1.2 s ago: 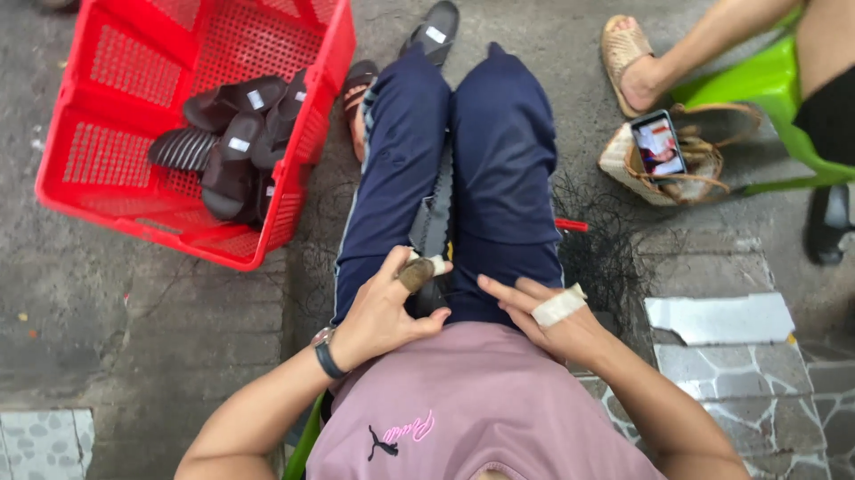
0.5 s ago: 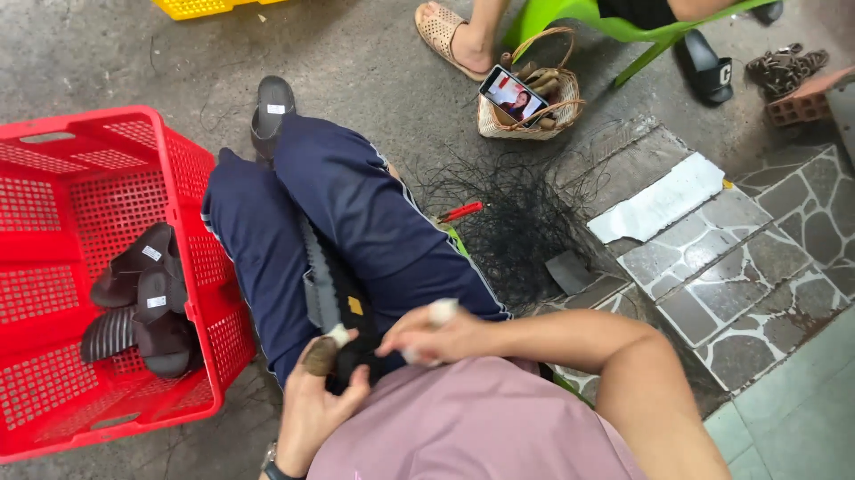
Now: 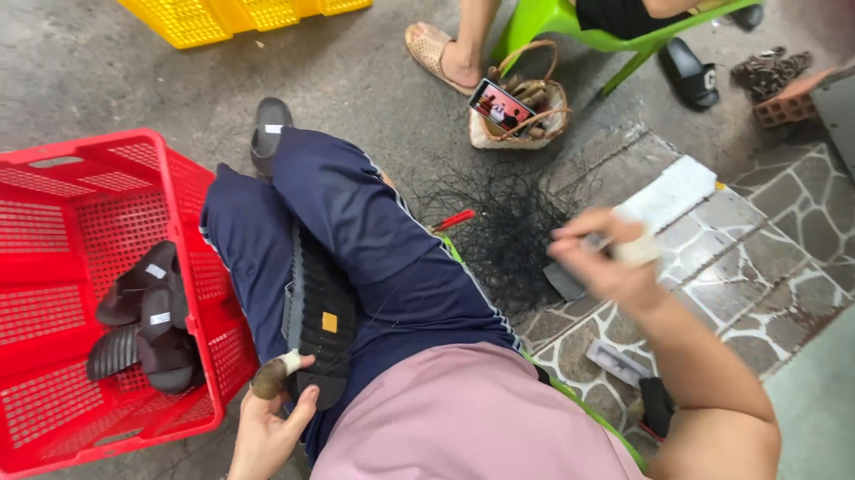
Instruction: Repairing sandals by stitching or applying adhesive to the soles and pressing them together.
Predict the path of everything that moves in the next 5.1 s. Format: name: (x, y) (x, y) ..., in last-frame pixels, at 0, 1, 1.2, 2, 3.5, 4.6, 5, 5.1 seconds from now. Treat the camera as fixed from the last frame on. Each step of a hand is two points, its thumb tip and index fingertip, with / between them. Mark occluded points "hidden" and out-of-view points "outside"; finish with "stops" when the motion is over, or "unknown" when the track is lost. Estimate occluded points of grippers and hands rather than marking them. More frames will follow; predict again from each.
black sandal with ribbed sole and yellow label: (321, 313) (296, 356) (281, 369) (347, 304) (347, 301) (346, 301) (341, 310) (336, 312)
red-handled thread snips: (454, 220) (454, 220) (454, 220) hidden (454, 282) (452, 248) (329, 319) (296, 321)
left hand: (314, 391)/(308, 364) (239, 443)/(241, 416) (211, 463)/(212, 437) (440, 315)/(441, 299) (441, 295)/(434, 286) (237, 233)/(207, 175) (312, 368)/(289, 361) (313, 360)/(302, 358)
right hand: (552, 250)/(552, 244) (388, 376)/(362, 368) (457, 234)/(445, 190) (437, 223)/(438, 212) (449, 292)/(441, 272) (447, 261)/(440, 234) (351, 319)/(331, 297) (327, 316)/(306, 299)

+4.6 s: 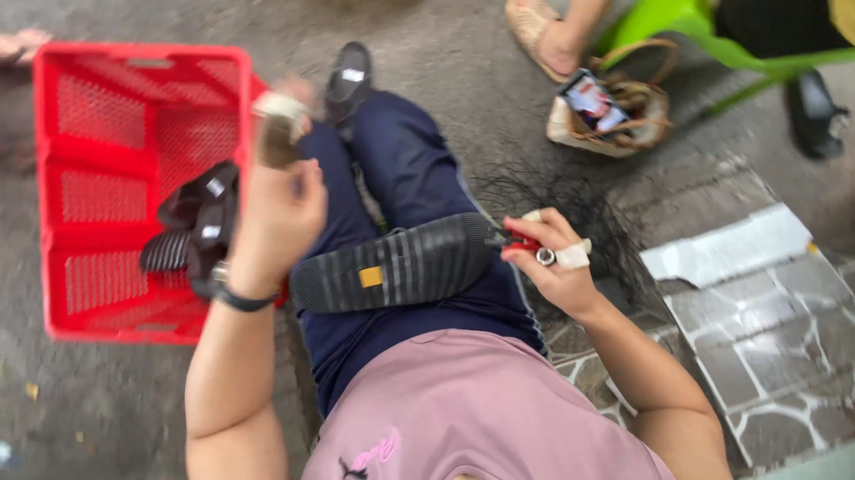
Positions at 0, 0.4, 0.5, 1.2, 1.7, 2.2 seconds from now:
black sandal with ribbed sole and yellow label: (391, 264) (383, 270) (377, 271) (385, 268) (371, 274) (405, 266)
red-handled thread snips: (518, 243) (397, 272) (366, 264) (336, 264) (423, 261) (566, 260)
left hand: (309, 168)/(296, 102) (341, 318)/(322, 304) (344, 310)/(334, 305) (308, 288)/(306, 284) (301, 273)/(275, 228) (377, 311)/(358, 244)
right hand: (503, 253)/(504, 223) (391, 282)/(379, 256) (368, 272)/(354, 251) (334, 265)/(324, 254) (404, 288)/(399, 263) (569, 273)/(570, 260)

